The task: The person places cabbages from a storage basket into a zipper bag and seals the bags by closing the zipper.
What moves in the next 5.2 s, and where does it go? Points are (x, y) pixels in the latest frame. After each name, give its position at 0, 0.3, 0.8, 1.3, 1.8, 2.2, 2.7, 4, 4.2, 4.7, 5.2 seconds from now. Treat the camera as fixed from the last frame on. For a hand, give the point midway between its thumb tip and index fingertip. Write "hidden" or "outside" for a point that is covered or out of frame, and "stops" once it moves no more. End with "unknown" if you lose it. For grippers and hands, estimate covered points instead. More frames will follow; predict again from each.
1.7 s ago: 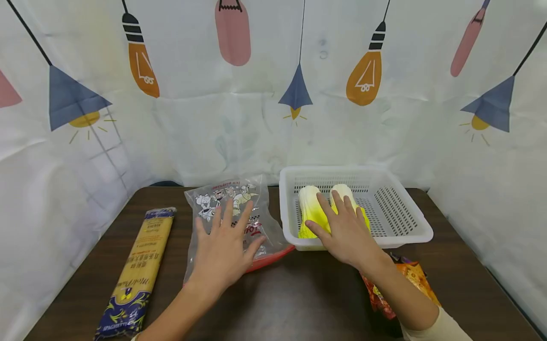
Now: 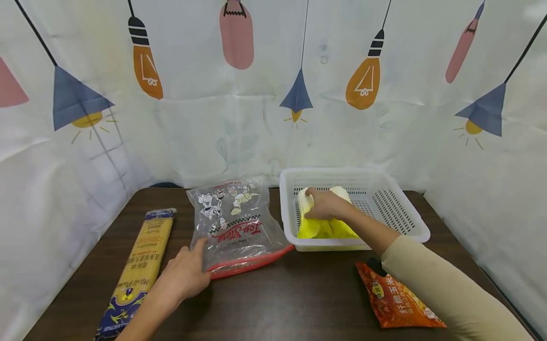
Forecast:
clear zipper bag with red seal: (237, 227) (234, 226) (232, 223) (231, 221) (230, 213) (229, 210) (227, 211) (226, 201) stops
yellow and white napa cabbage: (312, 214) (311, 214) (309, 214) (309, 214) (308, 214) (308, 213) (310, 212) (316, 198) (317, 199) (304, 205) (281, 227)
left hand: (197, 259) (192, 252) (186, 248) (182, 244) (180, 240) (183, 230) (174, 219) (171, 198) stops
right hand: (298, 207) (293, 207) (291, 208) (291, 208) (289, 207) (289, 208) (295, 203) (312, 186) (314, 188) (301, 195) (282, 216)

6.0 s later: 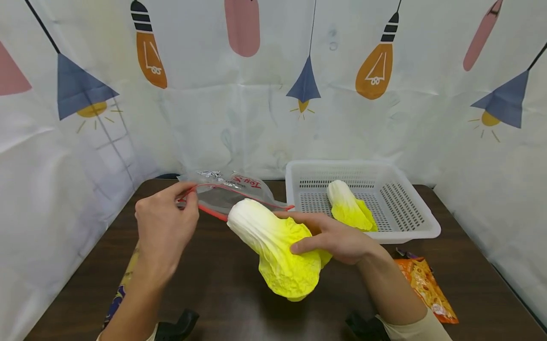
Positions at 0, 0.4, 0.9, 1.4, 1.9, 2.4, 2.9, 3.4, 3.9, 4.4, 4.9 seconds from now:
yellow and white napa cabbage: (277, 247) (276, 240) (271, 230) (264, 222) (258, 215) (254, 212) (255, 207) (251, 199) (245, 193) (247, 196) (248, 203)
left hand: (180, 187) (190, 191) (194, 197) (197, 202) (197, 205) (202, 207) (204, 208) (204, 207) (208, 208) (206, 208) (197, 200)
right hand: (272, 234) (273, 233) (269, 229) (261, 219) (258, 214) (253, 205) (250, 205) (247, 202) (240, 200) stops

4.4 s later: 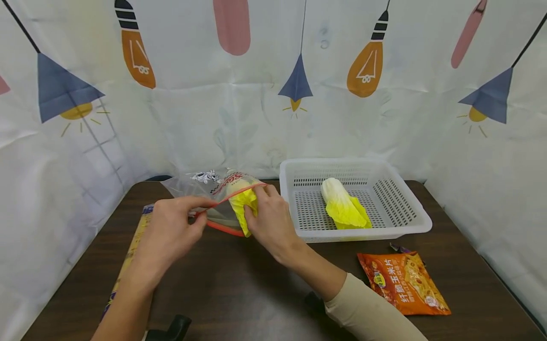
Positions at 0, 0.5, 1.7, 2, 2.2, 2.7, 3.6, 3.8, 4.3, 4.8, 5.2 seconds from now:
yellow and white napa cabbage: (242, 197) (243, 204) (240, 218) (240, 225) stops
left hand: (199, 210) (190, 203) (195, 197) (198, 197) stops
right hand: (238, 201) (237, 201) (238, 218) (247, 221) (256, 218) (297, 200) (340, 201) (339, 203) (331, 210) (332, 207) (334, 203)

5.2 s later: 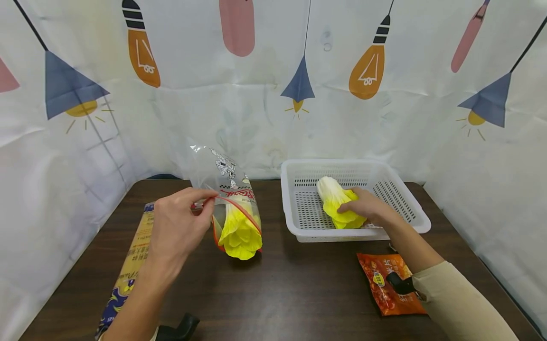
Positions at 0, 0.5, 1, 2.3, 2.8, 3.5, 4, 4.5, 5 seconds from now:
clear zipper bag with red seal: (227, 196) (227, 196) (227, 195) (228, 192) (228, 191) (230, 190) (234, 188) (231, 188) (228, 188)
yellow and white napa cabbage: (239, 225) (240, 225) (240, 226) (244, 209) (247, 206) (252, 207) (227, 244) hidden hidden
yellow and white napa cabbage: (338, 203) (337, 196) (333, 191) (274, 256) (262, 247) (257, 243) (255, 233) (257, 226) (258, 224)
left hand: (203, 197) (204, 197) (204, 197) (206, 197) (206, 196) (213, 200) stops
right hand: (335, 203) (334, 195) (328, 191) (271, 253) (257, 249) (251, 244) (250, 235) (250, 228) (251, 226)

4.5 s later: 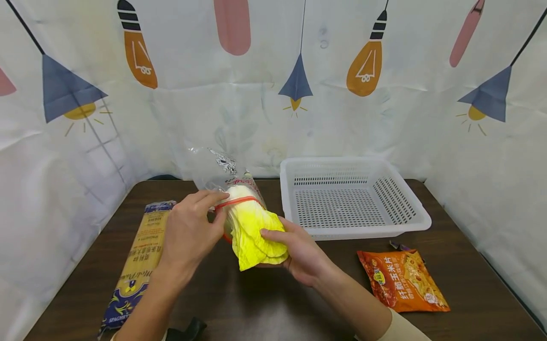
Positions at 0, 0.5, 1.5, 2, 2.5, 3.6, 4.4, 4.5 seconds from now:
clear zipper bag with red seal: (229, 188) (226, 188) (224, 187) (222, 186) (220, 186) (223, 192) (229, 204) (228, 204)
yellow and white napa cabbage: (253, 226) (254, 224) (248, 214) (249, 208) (242, 206) (242, 213) (237, 227) (234, 229)
left hand: (215, 202) (214, 201) (220, 200) (223, 203) (222, 205) (219, 203) (206, 191) (200, 187)
right hand: (249, 228) (250, 226) (241, 220) (246, 210) (238, 212) (251, 227) (253, 257) (250, 255)

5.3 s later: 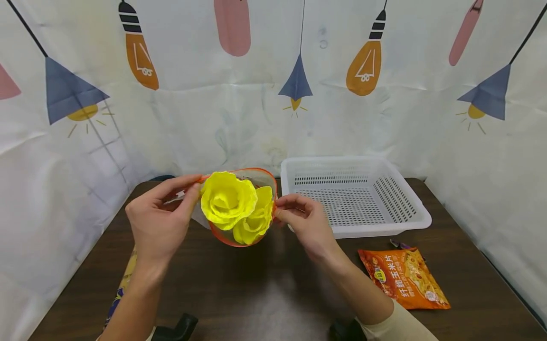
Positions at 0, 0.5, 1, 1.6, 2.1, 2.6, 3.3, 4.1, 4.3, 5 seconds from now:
yellow and white napa cabbage: (255, 219) (258, 206) (262, 197) (262, 204) (260, 208) (256, 211) (249, 219) (253, 225) (253, 228) (252, 233)
yellow and white napa cabbage: (227, 199) (229, 186) (223, 181) (216, 193) (212, 202) (210, 208) (204, 221) (208, 227) stops
left hand: (188, 180) (185, 179) (178, 173) (164, 169) (157, 167) (154, 169) (149, 173) (163, 176) stops
right hand: (265, 210) (272, 195) (282, 180) (288, 169) (285, 164) unknown

